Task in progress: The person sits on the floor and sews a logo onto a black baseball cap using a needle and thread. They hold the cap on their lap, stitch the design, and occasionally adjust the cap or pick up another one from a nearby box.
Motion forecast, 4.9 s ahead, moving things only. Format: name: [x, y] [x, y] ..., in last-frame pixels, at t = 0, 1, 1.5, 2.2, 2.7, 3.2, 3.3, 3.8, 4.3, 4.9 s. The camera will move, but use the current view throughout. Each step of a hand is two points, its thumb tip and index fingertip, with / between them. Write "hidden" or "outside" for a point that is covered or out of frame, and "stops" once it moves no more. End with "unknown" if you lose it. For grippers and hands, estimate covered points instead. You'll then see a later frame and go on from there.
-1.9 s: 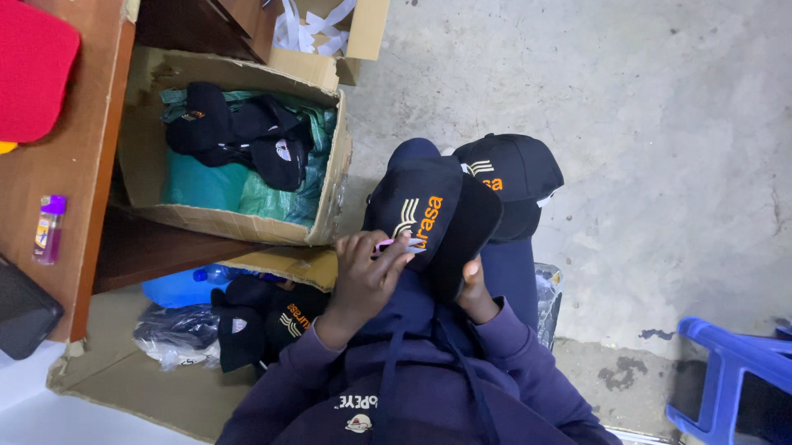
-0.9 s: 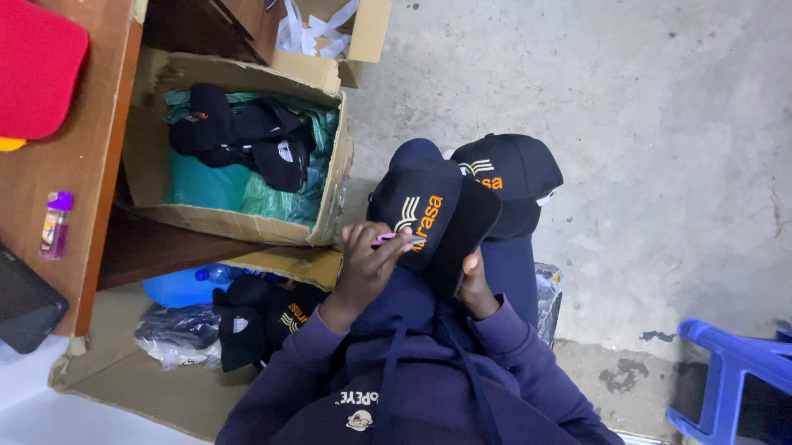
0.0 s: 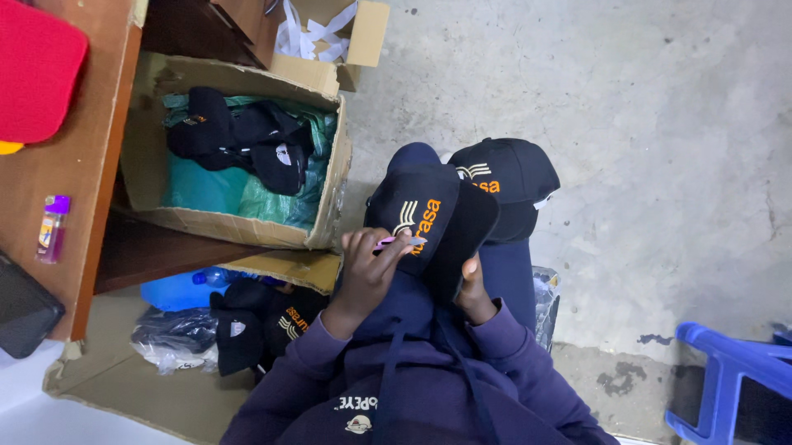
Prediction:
black kurasa baseball cap: [429, 225] [428, 227] [426, 231] [427, 232] [428, 230] [423, 222] [424, 218] [285, 264] hidden hidden
pink thread snips: [400, 241] [386, 248] [402, 253] [391, 249] [358, 227] [373, 268] [339, 263] [212, 244] [368, 238] [419, 245]
left hand: [411, 256]/[412, 238] [402, 266]/[404, 246] [410, 267]/[413, 251] [401, 263]/[405, 248] [358, 233]/[374, 228] [372, 264]/[416, 246] [363, 230]/[345, 191] [238, 245]/[240, 230] [371, 248]/[385, 232] [425, 240]/[435, 215]
right hand: [472, 265]/[452, 224] [486, 256]/[447, 232] [484, 254]/[443, 228] [486, 249]/[448, 228] [495, 248]/[456, 224] [484, 260]/[450, 246] [477, 265]/[450, 254] [389, 303]/[377, 276] [397, 275]/[390, 265] [419, 260]/[414, 256]

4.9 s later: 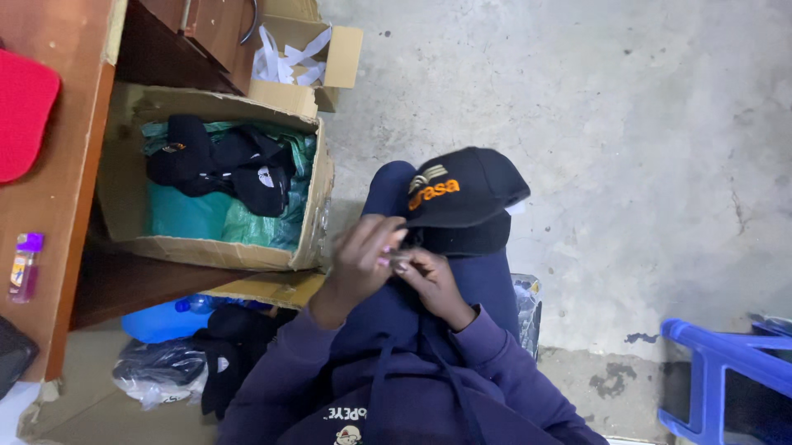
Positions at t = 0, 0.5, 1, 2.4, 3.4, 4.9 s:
black kurasa baseball cap: [463, 189] [398, 212] [428, 229] [426, 234] stops
pink thread snips: [395, 258] [438, 287] [381, 243] [381, 243] [379, 241] [374, 245]
left hand: [400, 254]/[409, 228] [435, 283]/[431, 262] [385, 256]/[386, 224] [393, 256]/[393, 236] [388, 255]/[389, 237] [385, 256]/[388, 244]
right hand: [399, 273]/[393, 269] [460, 266]/[434, 290] [499, 276]/[449, 247] [489, 271]/[440, 238] [495, 269]/[445, 244] [489, 275]/[444, 245]

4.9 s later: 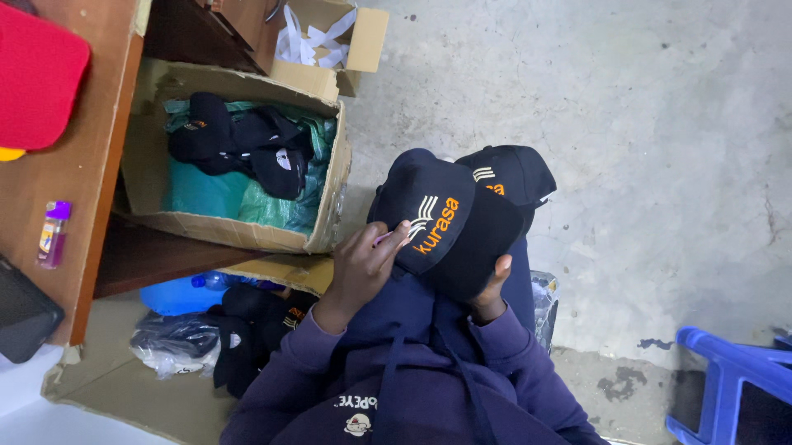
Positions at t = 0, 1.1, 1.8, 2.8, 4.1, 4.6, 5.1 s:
black kurasa baseball cap: [447, 227] [442, 227] [439, 228] [434, 227] [425, 224] [422, 224] [416, 219]
pink thread snips: [395, 234] [400, 236] [392, 235] [390, 239] [407, 244] [403, 243] [412, 246]
left hand: [405, 245]/[409, 233] [405, 253]/[406, 238] [399, 251]/[407, 241] [398, 253]/[399, 250] [411, 259]/[412, 245] [406, 262]/[407, 248] [419, 265]/[419, 252]
right hand: [510, 271]/[465, 238] [487, 276]/[455, 241] [492, 276]/[446, 250] [481, 290]/[454, 255] [467, 281]/[445, 232] [459, 287]/[443, 228] [446, 293]/[437, 228]

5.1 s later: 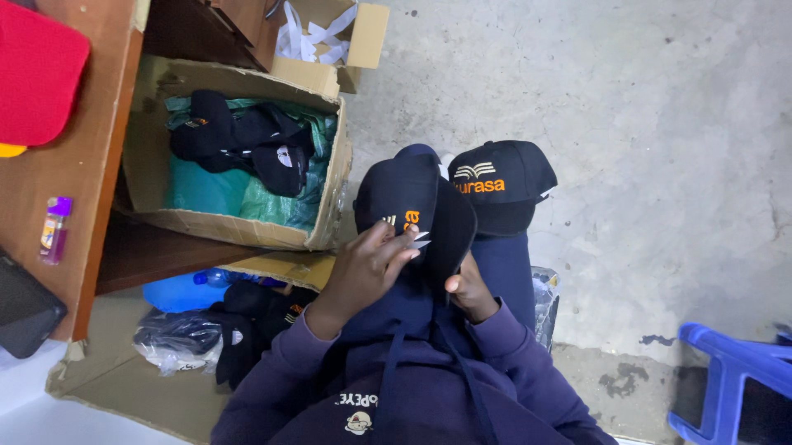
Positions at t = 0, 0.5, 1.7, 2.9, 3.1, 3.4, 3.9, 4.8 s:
pink thread snips: [411, 242] [397, 240] [395, 239] [384, 241] [385, 242] [380, 243] [386, 241] [394, 234]
left hand: [418, 261]/[418, 248] [404, 257]/[406, 247] [402, 256]/[402, 239] [394, 253]/[395, 239] stops

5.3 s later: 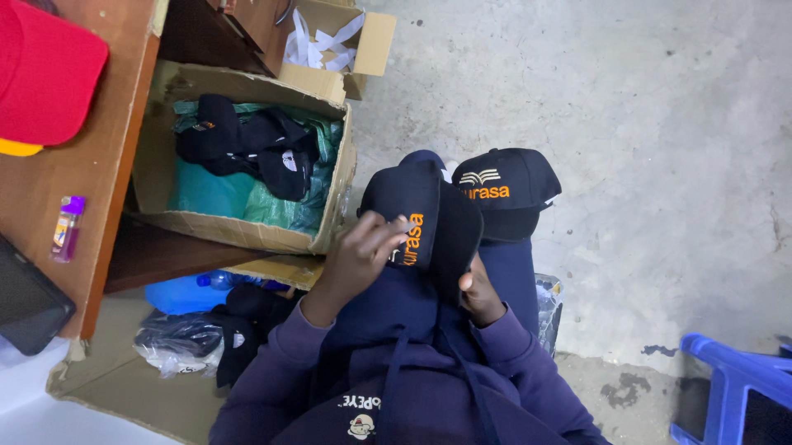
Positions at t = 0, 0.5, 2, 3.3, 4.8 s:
pink thread snips: [398, 227] [410, 254] [414, 261] [408, 257] [410, 256]
left hand: [406, 244]/[407, 237] [413, 270]/[410, 255] [420, 280]/[418, 264] [412, 275]/[414, 261] [414, 276]/[412, 265]
right hand: [458, 284]/[445, 225] [493, 230]/[442, 219] stops

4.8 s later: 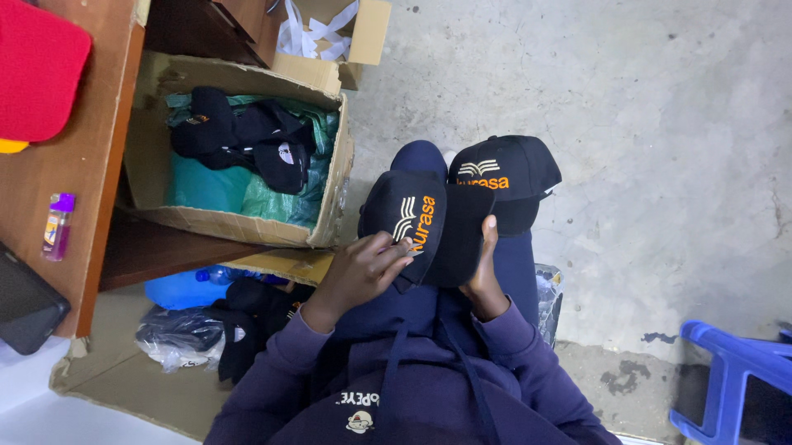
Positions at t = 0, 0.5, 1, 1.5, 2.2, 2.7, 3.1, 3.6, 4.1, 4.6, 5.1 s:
right hand: [491, 215]/[445, 203] [493, 214]/[445, 204] [491, 215]/[444, 205] [494, 217]/[448, 205] [493, 216]/[448, 205] [494, 215]/[446, 205] [496, 218]/[449, 207] [496, 215]/[446, 205] [498, 217]/[452, 204] [497, 217]/[451, 205] [477, 239]/[440, 221]

